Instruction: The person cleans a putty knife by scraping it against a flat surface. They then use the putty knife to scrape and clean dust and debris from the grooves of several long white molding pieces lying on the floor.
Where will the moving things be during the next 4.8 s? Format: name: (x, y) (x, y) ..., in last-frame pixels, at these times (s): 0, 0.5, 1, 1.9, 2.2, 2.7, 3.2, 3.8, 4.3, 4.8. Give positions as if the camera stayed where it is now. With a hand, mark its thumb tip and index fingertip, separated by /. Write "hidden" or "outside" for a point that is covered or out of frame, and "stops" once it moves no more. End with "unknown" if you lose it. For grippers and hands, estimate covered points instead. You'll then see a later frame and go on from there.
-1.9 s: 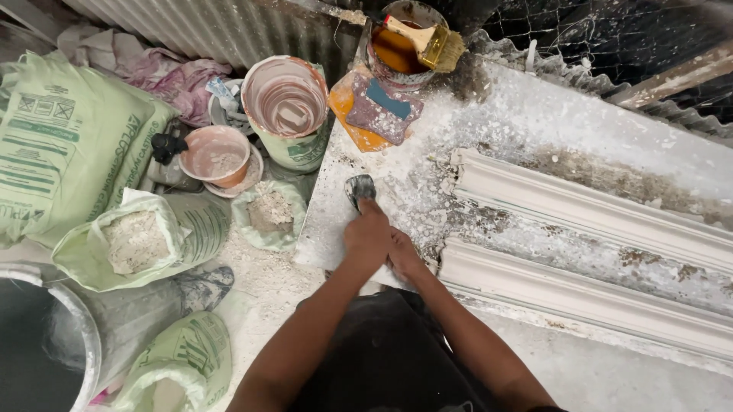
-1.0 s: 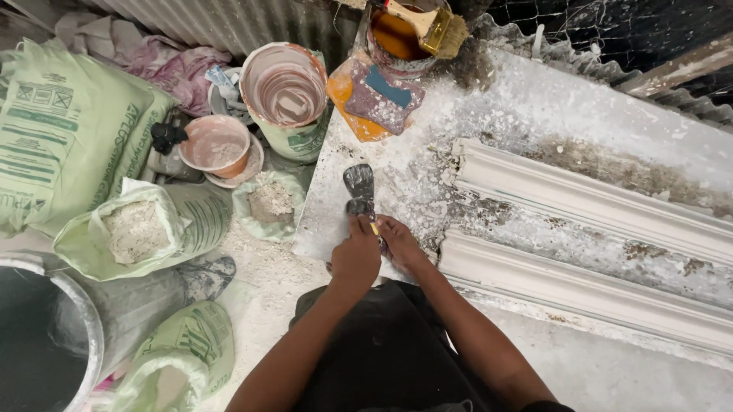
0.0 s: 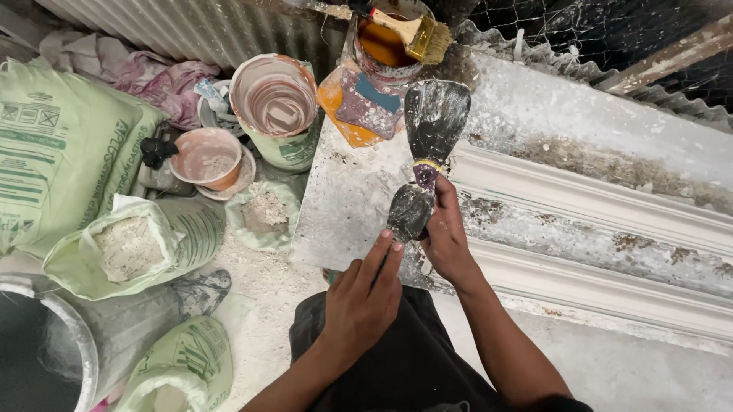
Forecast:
wide putty knife with purple and yellow handle: (427, 162) (433, 167) (437, 169) (441, 170) (443, 171) (439, 173) (440, 174) (438, 175) (435, 171) (434, 169)
small putty knife with blue and black handle: (399, 236) (408, 233) (412, 236) (414, 232) (416, 232) (413, 235) (415, 233) (412, 233) (397, 220) (402, 228)
left hand: (391, 273)/(397, 243) (400, 274)/(404, 243) (403, 276)/(409, 244) (404, 273)/(411, 240) (406, 270)/(411, 240) (407, 273)/(410, 240) (406, 271)/(411, 238) (404, 270)/(409, 236) (401, 258)/(391, 228) (400, 267)/(395, 235)
right hand: (426, 207)/(420, 173) (426, 216)/(429, 172) (423, 212)/(435, 174) (428, 216)/(435, 182) (425, 215)/(443, 182) (420, 217)/(439, 183) (424, 217)/(441, 186) (422, 216)/(437, 185) stops

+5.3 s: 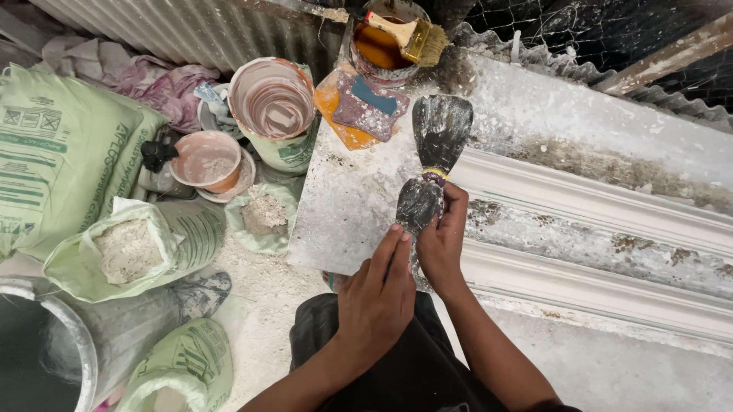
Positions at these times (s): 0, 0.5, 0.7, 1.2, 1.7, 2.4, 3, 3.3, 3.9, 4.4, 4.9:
wide putty knife with purple and yellow handle: (434, 173) (421, 184) (420, 163) (399, 181) (384, 202) (380, 195) (367, 198) (369, 192) (420, 174) (427, 198) (424, 205)
small putty knife with blue and black handle: (407, 230) (387, 206) (397, 216) (403, 233) (384, 232) (399, 239) (357, 220) (388, 232) (359, 211) (356, 204) (391, 219)
left hand: (406, 270)/(404, 235) (395, 245)/(382, 215) (402, 256)/(393, 222) (392, 262)/(392, 230) (377, 252)/(376, 223) (390, 258)/(386, 233) (362, 229)/(357, 203) (385, 249)/(384, 224) (359, 233)/(357, 206) (360, 223)/(352, 198) (389, 236)/(380, 211)
right hand: (423, 207)/(434, 181) (408, 214)/(418, 201) (416, 209)/(423, 184) (449, 192)/(417, 192) (406, 203)/(401, 232) (397, 209)/(390, 207) (392, 207)/(383, 223) (395, 203)/(388, 226) (405, 187)/(404, 179) (407, 194)/(414, 192) (410, 197)/(406, 207)

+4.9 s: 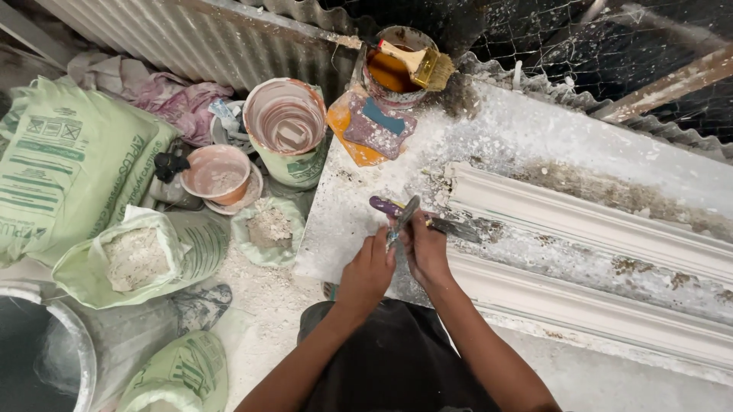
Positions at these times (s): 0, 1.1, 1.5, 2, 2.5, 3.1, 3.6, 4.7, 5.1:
wide putty knife with purple and yellow handle: (427, 221) (442, 235) (429, 247) (433, 257) (373, 234) (312, 252) (402, 242) (490, 265) (490, 262)
small putty knife with blue and black handle: (395, 232) (326, 224) (377, 166) (385, 138) (382, 131) stops
left hand: (392, 249)/(384, 224) (331, 234)/(321, 221) (371, 176)/(372, 157) (376, 144)/(380, 129) (363, 242)/(366, 216) (315, 254)/(297, 234) (374, 263)/(364, 234) (464, 274)/(463, 257) (474, 268)/(475, 256)
right hand: (414, 213)/(410, 222) (437, 219)/(429, 238) (419, 248)/(427, 244) (432, 268)/(432, 257) (380, 250)/(377, 245) (311, 252)/(322, 268) (412, 254)/(411, 247) (504, 276)/(492, 263) (506, 272)/(494, 261)

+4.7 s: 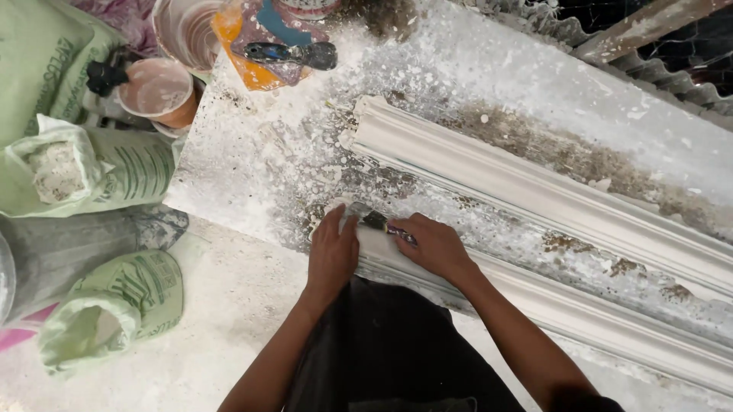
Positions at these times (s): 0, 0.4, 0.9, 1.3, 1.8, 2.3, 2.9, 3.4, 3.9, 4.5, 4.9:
wide putty knife with purple and yellow handle: (386, 227) (387, 223) (380, 218) (376, 215) (377, 215) (385, 216) (369, 213) (361, 211) (367, 208) (302, 193) (289, 186)
left hand: (354, 234)/(356, 215) (361, 229)/(364, 215) (351, 223)/(355, 214) (344, 219)/(349, 210) (347, 218)/(350, 211) (359, 218)/(359, 211) (342, 214)/(346, 206) (334, 210)/(334, 201) (367, 202)/(379, 206) (302, 188)/(311, 182) (289, 195)/(299, 185)
right hand: (397, 241)/(391, 224) (400, 237)/(394, 222) (392, 231)/(388, 217) (386, 228)/(382, 215) (386, 228)/(384, 215) (394, 229)/(391, 214) (380, 227)/(377, 214) (370, 225)/(366, 209) (374, 229)/(372, 233) (372, 245)/(388, 231) (348, 252)/(373, 239)

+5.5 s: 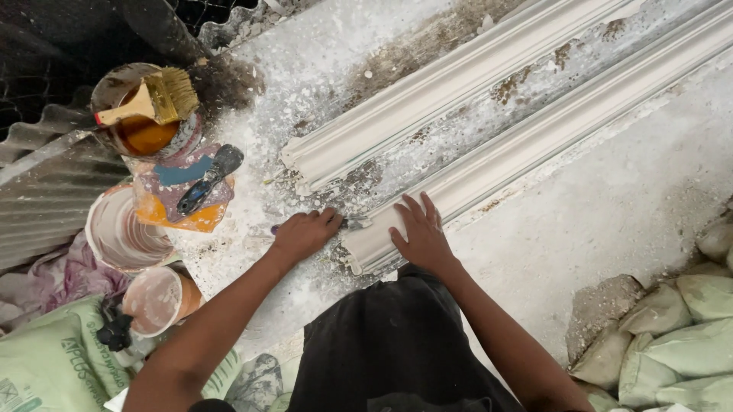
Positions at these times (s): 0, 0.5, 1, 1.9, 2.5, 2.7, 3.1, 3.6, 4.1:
wide putty knife with purple and yellow handle: (325, 227) (333, 221) (328, 222) (335, 219) (349, 209) (348, 209) (347, 203) (380, 189) (410, 181)
left hand: (334, 230)/(336, 219) (341, 224)/(349, 213) (337, 225)/(344, 215) (343, 221)/(350, 211) (360, 211)/(362, 202) (357, 211)/(358, 203) (358, 206)/(360, 197) (389, 193)/(397, 184) (417, 185)/(424, 176)
right hand: (392, 232)/(396, 205) (387, 232)/(395, 205) (386, 231)/(392, 203) (384, 230)/(390, 203) (384, 230)/(407, 192) (389, 231)/(409, 192) (420, 209)/(429, 177) (510, 169)/(514, 144) (519, 160)/(519, 139)

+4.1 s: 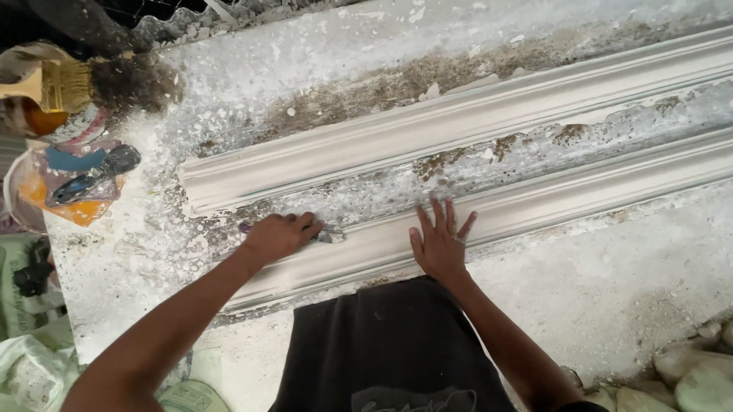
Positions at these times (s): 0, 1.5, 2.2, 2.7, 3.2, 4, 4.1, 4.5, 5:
wide putty knife with purple and yellow handle: (298, 231) (345, 222) (371, 216) (382, 204) (387, 196) (405, 182) (413, 183) (418, 181) (433, 177)
left hand: (303, 236)/(316, 227) (351, 226)/(356, 221) (384, 220)/(384, 211) (396, 210)/(396, 200) (400, 201)/(403, 190) (413, 186)/(416, 180) (423, 186)/(425, 179) (430, 188)/(430, 179) (448, 184)/(448, 175)
right hand: (412, 228)/(418, 205) (414, 226)/(417, 205) (412, 227)/(416, 205) (412, 220)/(430, 198) (433, 213)/(449, 191) (489, 203)/(493, 178) (493, 203)/(495, 178) (494, 204)/(501, 176) (496, 203)/(503, 176)

